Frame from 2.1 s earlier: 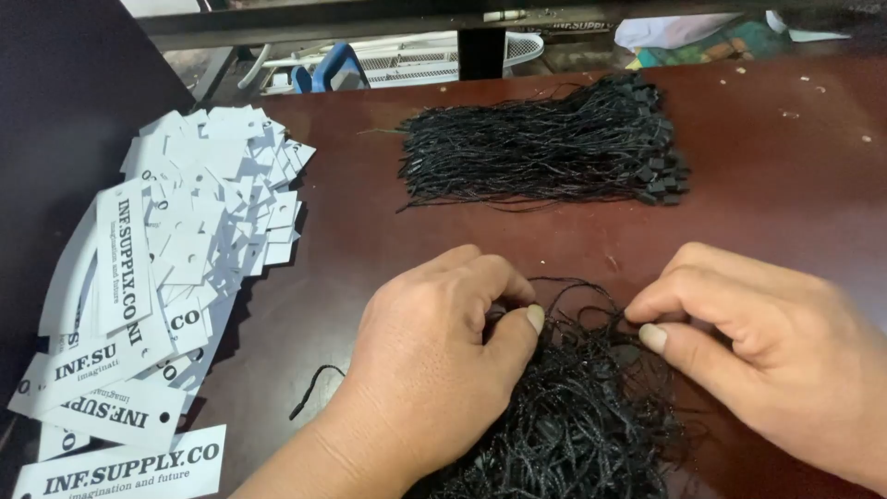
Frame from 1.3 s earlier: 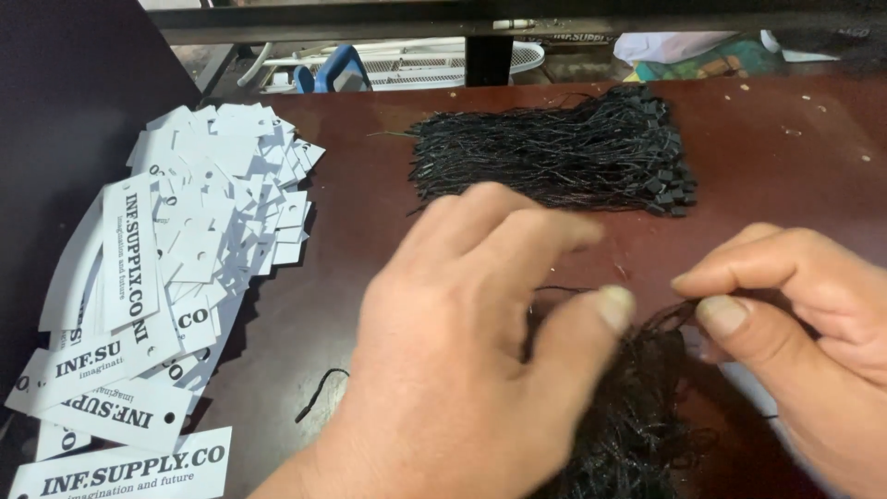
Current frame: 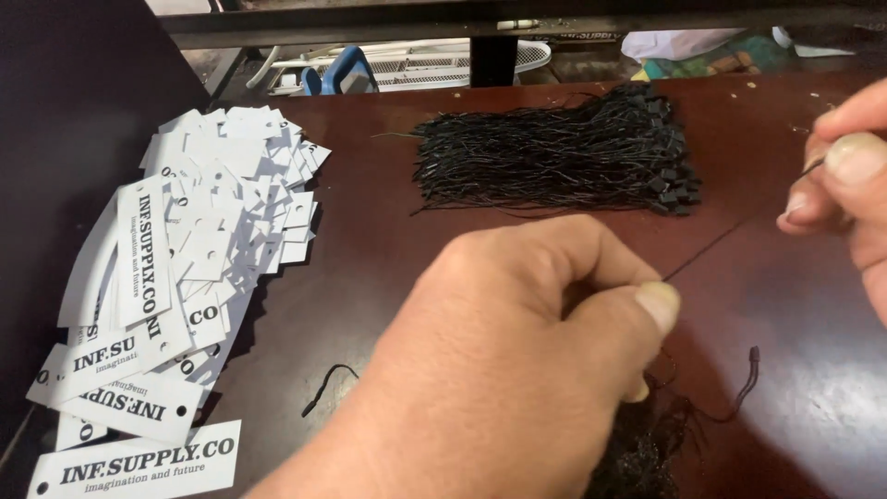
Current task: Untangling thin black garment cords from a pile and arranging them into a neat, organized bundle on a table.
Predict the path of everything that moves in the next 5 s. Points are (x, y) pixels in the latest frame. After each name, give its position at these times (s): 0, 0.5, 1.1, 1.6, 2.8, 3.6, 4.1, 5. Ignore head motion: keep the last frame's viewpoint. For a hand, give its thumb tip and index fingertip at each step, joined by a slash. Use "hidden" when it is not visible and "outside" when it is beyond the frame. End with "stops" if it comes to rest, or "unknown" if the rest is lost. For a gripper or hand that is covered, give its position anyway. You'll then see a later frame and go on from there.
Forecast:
thin black garment cord: (721, 238) (592, 220) (573, 210) (562, 149) hidden hidden hidden hidden
left hand: (636, 287)/(640, 282) (445, 214)/(449, 250) (426, 207)/(428, 229) (435, 150)/(426, 170) (507, 288)/(498, 287) (504, 261)/(486, 277) (481, 320)/(516, 312) (559, 309)/(591, 275)
right hand: (785, 197)/(779, 171) (739, 217)/(748, 210) (734, 191)/(726, 196) (701, 139)/(695, 134) (609, 301)/(593, 284) (615, 277)/(605, 252) (622, 286)/(613, 281) (600, 307)/(590, 311)

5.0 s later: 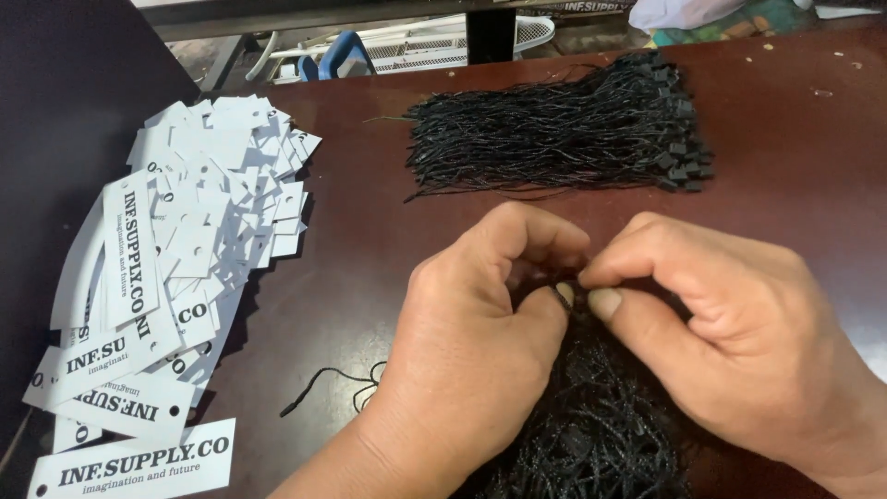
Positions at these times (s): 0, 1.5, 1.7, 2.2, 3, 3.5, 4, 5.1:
thin black garment cord: (578, 294) (583, 288) (604, 268) (586, 312) (590, 311) (595, 283) (640, 284) (576, 158)
left hand: (551, 294)/(584, 256) (557, 283)/(568, 240) (574, 240)/(564, 279) (575, 328)/(539, 346) (600, 325)/(574, 330) (561, 310)/(569, 324) (655, 332)/(655, 310) (393, 170)/(411, 180)
right hand: (594, 290)/(584, 295) (598, 279)/(604, 286) (627, 249)/(634, 238) (594, 314)/(590, 284) (591, 310)/(590, 303) (622, 278)/(621, 268) (659, 233)/(651, 228) (768, 115)/(778, 99)

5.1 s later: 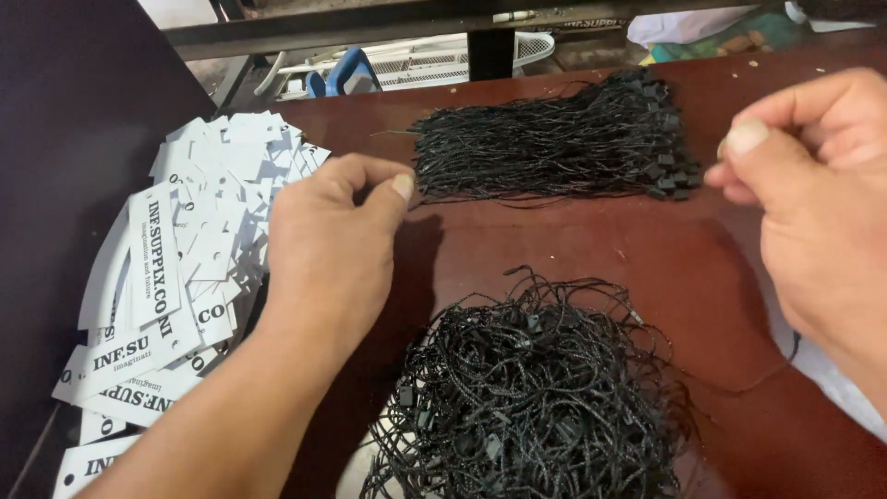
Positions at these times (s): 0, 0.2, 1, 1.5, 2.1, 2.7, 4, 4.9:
thin black garment cord: (568, 172) (561, 153) (550, 170) (547, 168) hidden hidden hidden hidden
left hand: (399, 183)/(416, 193) (408, 172)/(412, 187) (411, 184)/(422, 194) (413, 190)/(421, 195) (405, 172)/(405, 162) (595, 342)/(569, 342) (476, 319)/(494, 320) (614, 318)/(563, 345)
right hand: (744, 131)/(752, 117) (712, 111)/(721, 109) (684, 146)/(684, 146) (680, 149)/(679, 144) (727, 133)/(736, 122) (660, 341)/(652, 338) (677, 233)/(661, 231) (621, 335)/(611, 298)

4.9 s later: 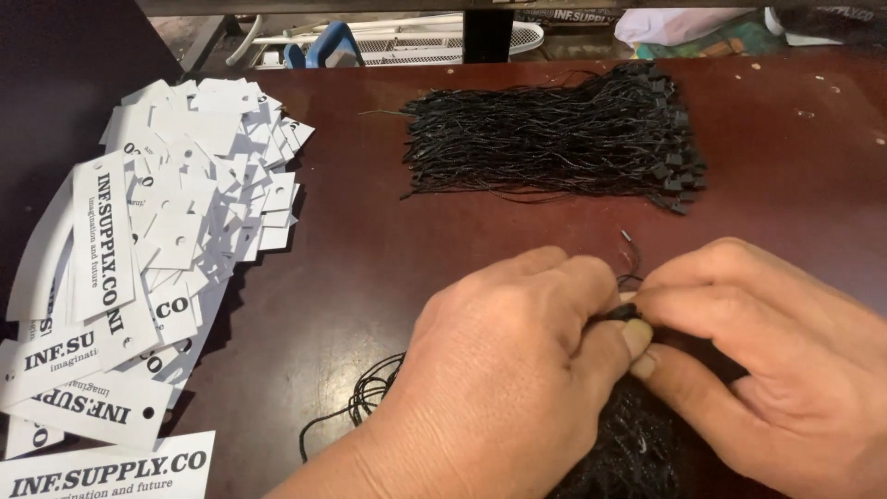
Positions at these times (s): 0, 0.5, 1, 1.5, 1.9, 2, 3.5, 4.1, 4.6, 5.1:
thin black garment cord: (619, 313) (644, 331) (655, 305) (656, 333) (647, 311) (653, 301) (663, 222) (594, 204) (572, 133) (550, 108)
left hand: (631, 323)/(575, 351) (636, 318)/(565, 368) (601, 334)/(607, 273) (656, 337)/(654, 311) (641, 314)/(653, 289) (628, 318)/(641, 324) (433, 242)/(414, 266) (416, 216)/(416, 251) (407, 152)/(419, 161) (399, 120)/(406, 137)
right hand: (635, 341)/(626, 301) (634, 345)/(622, 302) (695, 297)/(659, 278) (663, 318)/(627, 328) (664, 328)/(644, 300) (681, 294)/(671, 262) (752, 219)/(746, 215) (774, 203)/(768, 191) (735, 107)/(727, 110) (692, 88)/(686, 90)

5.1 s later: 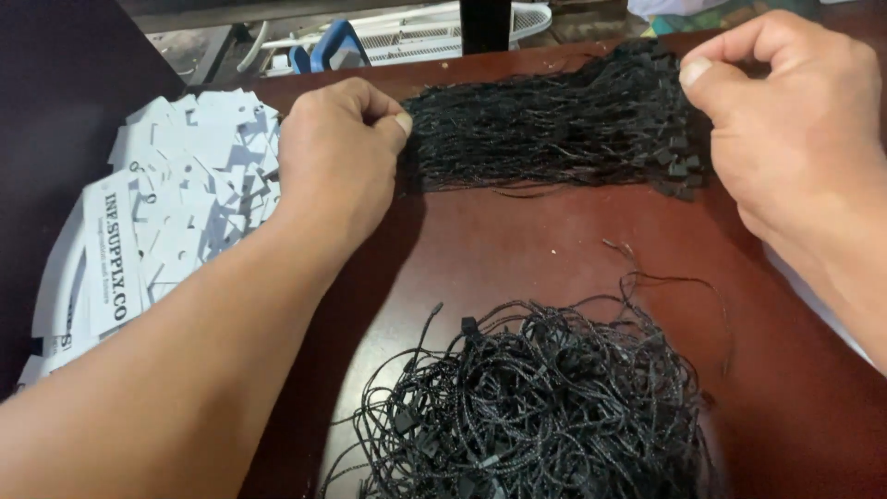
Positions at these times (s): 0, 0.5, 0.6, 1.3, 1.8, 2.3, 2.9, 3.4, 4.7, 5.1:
thin black garment cord: hidden hidden hidden hidden hidden hidden (614, 334) (612, 305) (655, 282) (642, 314)
left hand: (394, 122)/(402, 139) (407, 114)/(409, 125) (402, 116)/(411, 125) (550, 333)/(510, 338) (476, 321)/(455, 334) (463, 337)/(457, 341) (573, 337)/(586, 323) (516, 339)/(542, 323) (506, 322)/(468, 367) (650, 361)/(602, 209)
right hand: (696, 68)/(689, 71) (674, 76)/(670, 74) (678, 74)/(672, 73) (614, 340)/(601, 332) (676, 261)/(653, 251) (672, 258)/(656, 247) (608, 352)/(599, 318) (640, 325)/(654, 300) (728, 249)/(721, 241) (677, 305)/(678, 319)

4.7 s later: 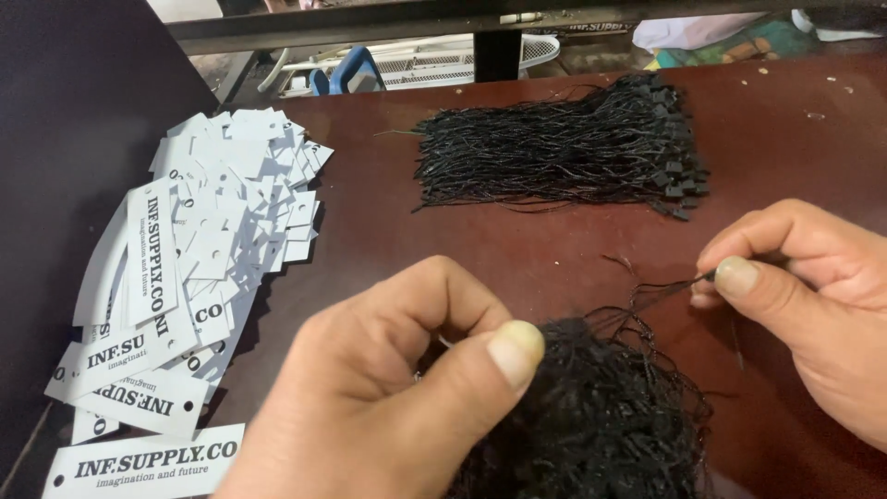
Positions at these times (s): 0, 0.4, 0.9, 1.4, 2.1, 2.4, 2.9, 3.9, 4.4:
thin black garment cord: (651, 294) (641, 325) (670, 289) (640, 263) (669, 262) (705, 282) (596, 246) (587, 131) (560, 122)
left hand: (512, 326)/(475, 366) (642, 359)/(600, 223) (587, 324)/(592, 345) (611, 274)/(586, 187) (560, 297)/(559, 340) (635, 357)/(575, 402) (427, 263)/(434, 296) (428, 148)/(426, 181) (426, 145)/(428, 159)
right hand: (722, 266)/(716, 259) (673, 318)/(675, 331) (758, 258)/(738, 249) (689, 263)/(665, 245) (762, 224)/(758, 214) (816, 199)/(807, 201) (765, 222)/(762, 213) (749, 92)/(745, 94) (694, 106)/(687, 103)

